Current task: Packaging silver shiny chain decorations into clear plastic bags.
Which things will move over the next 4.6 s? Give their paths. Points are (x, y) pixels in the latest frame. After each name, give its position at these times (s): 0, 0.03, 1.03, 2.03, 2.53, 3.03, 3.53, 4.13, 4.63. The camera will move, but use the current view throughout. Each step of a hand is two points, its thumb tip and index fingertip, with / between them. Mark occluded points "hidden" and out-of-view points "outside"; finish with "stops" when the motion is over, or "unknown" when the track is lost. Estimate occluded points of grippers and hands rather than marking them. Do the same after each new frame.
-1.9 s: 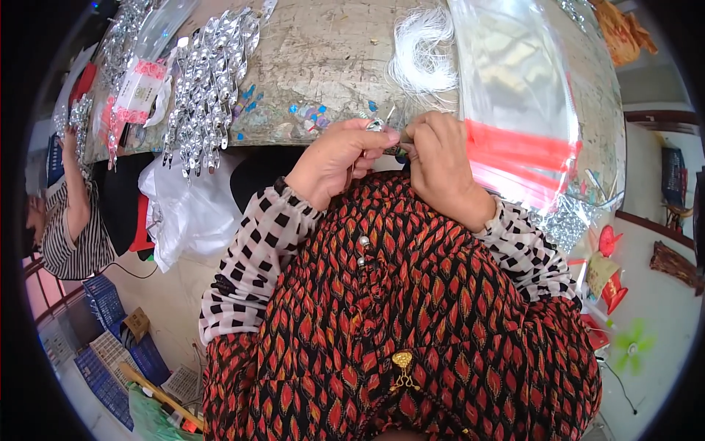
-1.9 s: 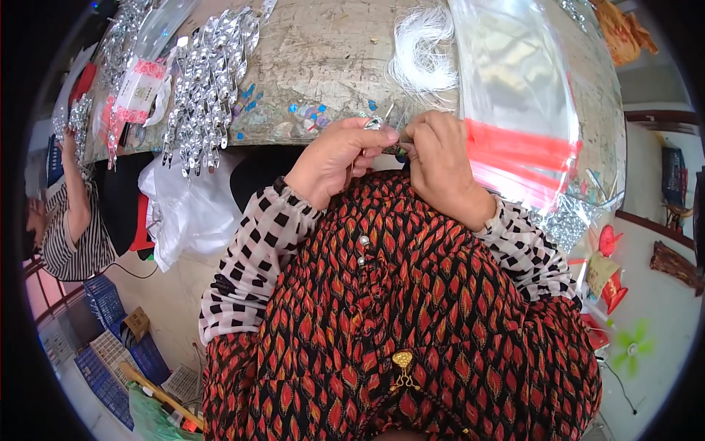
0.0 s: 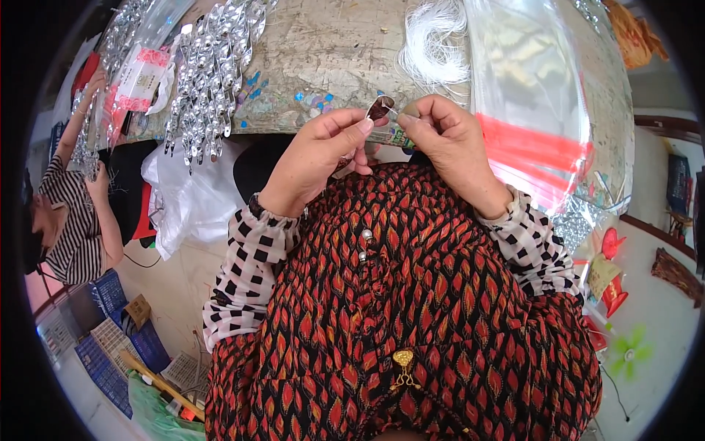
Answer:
single twisted silver strip: (377, 110) (377, 111) (387, 131) (221, 201) (231, 196) (239, 196) (235, 182) (227, 190) (224, 193)
short white string: (392, 110) (392, 111) (396, 118) (323, 101) (355, 112) (364, 125) (377, 99) (376, 97) (364, 103)
left hand: (369, 122)/(385, 125) (369, 123)/(385, 126) (384, 138)/(392, 116) (301, 128)/(312, 103) (323, 142)/(339, 118) (334, 151)/(351, 128) (328, 131)/(339, 113) (317, 135)/(323, 117) (310, 139)/(317, 120)
right hand: (401, 120)/(404, 121) (401, 120)/(404, 121) (401, 122)/(408, 97) (347, 87)/(338, 73) (374, 104)/(374, 96) (381, 127)/(383, 121) (415, 93)/(415, 87) (423, 84)/(428, 79) (403, 85)/(403, 80)

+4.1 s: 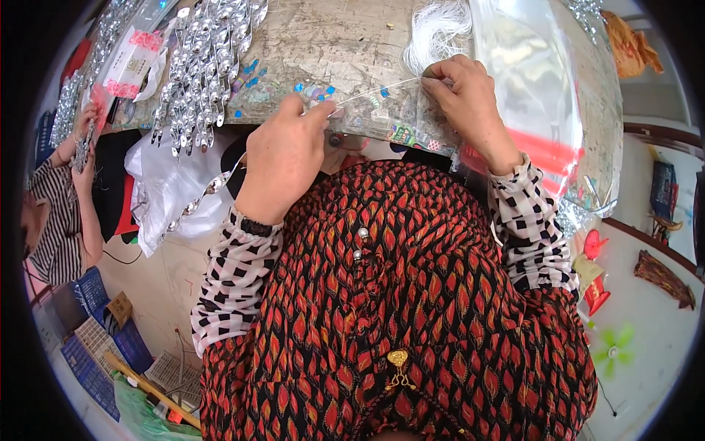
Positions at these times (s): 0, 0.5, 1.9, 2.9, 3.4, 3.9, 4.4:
single twisted silver strip: (219, 182) (216, 184) (342, 188) hidden hidden hidden hidden
short white string: (380, 90) (367, 96) (372, 146) (380, 128) (389, 128) (365, 111) (360, 161)
left hand: (318, 126)/(325, 107) (310, 130)/(318, 110) (345, 198)/(361, 188) (371, 126)/(374, 130) (355, 126)/(361, 125) (346, 126)/(352, 125) (355, 147)/(356, 149)
right hand: (431, 80)/(435, 75) (410, 79)/(410, 75) (393, 129)/(392, 131) (403, 128)/(384, 108) (423, 136)/(406, 145) (386, 137)/(380, 124) (374, 142)/(373, 122)

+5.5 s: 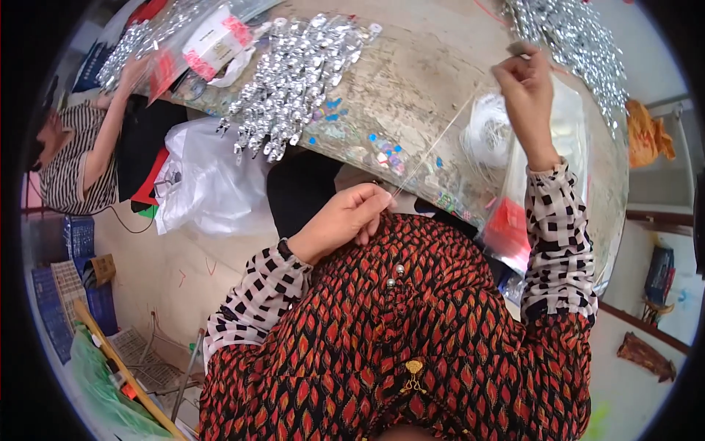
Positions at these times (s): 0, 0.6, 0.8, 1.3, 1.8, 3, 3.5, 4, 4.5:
bundle of twisted silver strips: (292, 86) (299, 56) (307, 69) (301, 83) (309, 79) (354, 26) (370, 31) (365, 31) (362, 87)
left hand: (387, 199)/(393, 212) (297, 53)/(290, 52) (281, 36)/(264, 28) (277, 26)/(261, 48) (278, 32)/(283, 41) (342, 83)/(332, 45) (371, 88)/(357, 34) (390, 92)/(375, 48) (391, 83)/(394, 78)
right hand: (495, 67)/(508, 47) (366, 34)/(374, 21) (328, 63)/(337, 67) (274, 58)/(291, 64) (249, 45)/(254, 43) (325, 100)/(335, 46) (343, 91)/(369, 23) (359, 95)/(366, 38) (354, 109)/(349, 80)

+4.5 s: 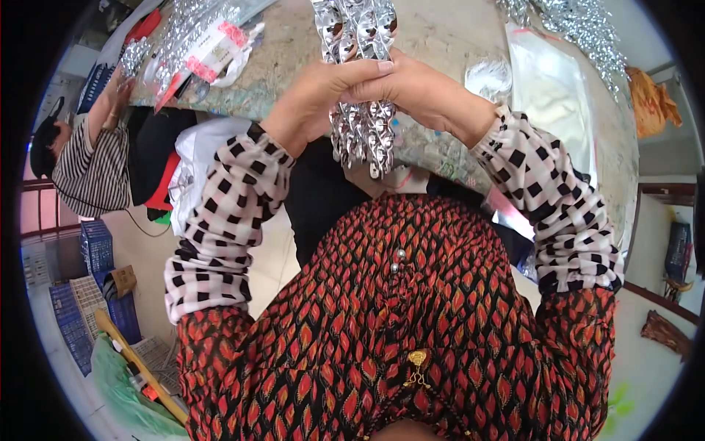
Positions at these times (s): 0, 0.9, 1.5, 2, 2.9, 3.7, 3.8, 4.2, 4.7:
bundle of twisted silver strips: (359, 72) (393, 130) (384, 130) (372, 132) (447, 106) (591, 249) (590, 245) (593, 233) (593, 230)
left hand: (386, 65)/(389, 58) (405, 139)/(420, 147) (388, 131)/(401, 130) (326, 170)/(361, 135) (564, 72)/(564, 131) (575, 229)/(573, 243) (576, 231)/(574, 241) (592, 208)/(585, 210) (588, 208)/(582, 206)
right hand: (346, 100)/(337, 67) (372, 166)/(373, 167) (393, 167)/(394, 152) (348, 199)/(328, 201) (609, 182)/(675, 114) (596, 221)/(588, 209) (594, 220)/(587, 209) (599, 211)/(590, 204) (602, 216)/(593, 208)

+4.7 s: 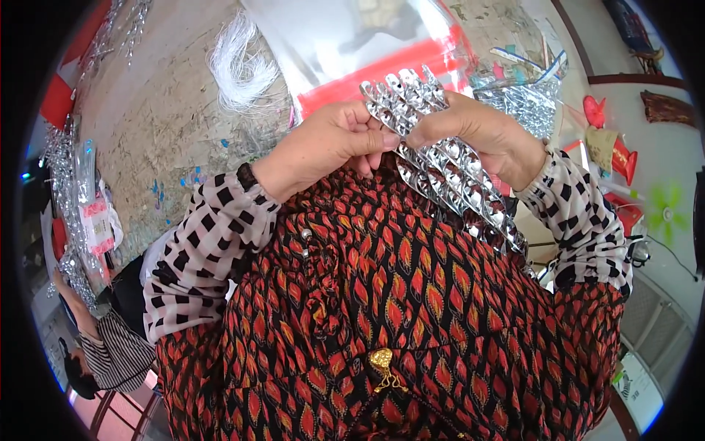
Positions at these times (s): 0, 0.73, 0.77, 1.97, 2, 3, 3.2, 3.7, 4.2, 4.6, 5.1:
bundle of twisted silver strips: (443, 163) (444, 178) (443, 177) (470, 173) (472, 171) (419, 106) (414, 110) (421, 124) (401, 89) (392, 79) (286, 153)
clear plastic bag with red strip: (355, 39) (355, 39) (355, 39) (338, 8) (338, 7) (330, 5) (329, 7) (332, 16) (336, 21) (336, 21) (254, 55)
left hand: (395, 135)/(384, 142) (399, 148)/(393, 158) (398, 147)/(392, 158) (343, 54)/(354, 37) (346, 57)/(357, 41) (351, 31)/(351, 15) (365, 31)/(363, 11) (385, 38)/(394, 27) (336, 85)/(331, 38) (350, 92)/(338, 103) (209, 120)/(213, 134)
right hand: (415, 138)/(401, 126) (408, 166)/(381, 128) (407, 168)/(378, 128) (430, 157)/(393, 107) (431, 158)/(391, 105) (366, 73)/(353, 66) (354, 81)/(341, 74) (347, 60)/(340, 59) (370, 39)/(348, 51) (367, 32)/(348, 45) outside/(188, 15)

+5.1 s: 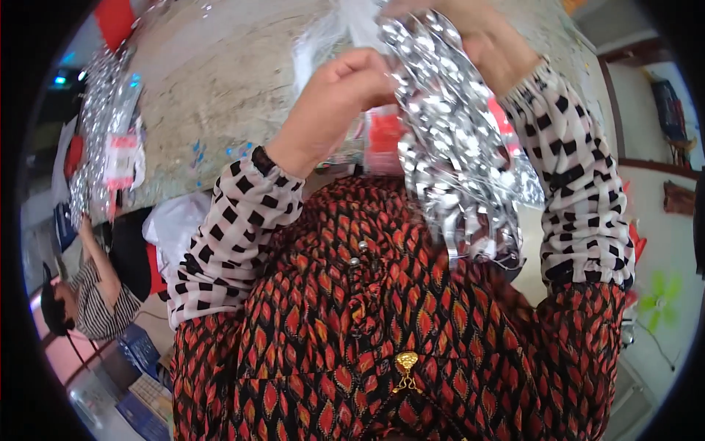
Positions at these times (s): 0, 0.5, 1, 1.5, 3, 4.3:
bundle of twisted silver strips: (449, 138) (246, 228) (226, 255) (221, 249) (112, 344) (105, 350)
clear plastic bag with red strip: (369, 50) (229, 203) (213, 238) (214, 233) (110, 343) (96, 350)
left hand: (394, 80)/(389, 92) (213, 217)/(220, 215) (208, 253)/(215, 244) (205, 249)/(211, 242) (92, 338)/(98, 344) unknown
right hand: outside (197, 184)/(195, 186) (202, 235)/(211, 212) (241, 230)/(245, 217) (83, 342)/(94, 351) (67, 351)/(65, 339)

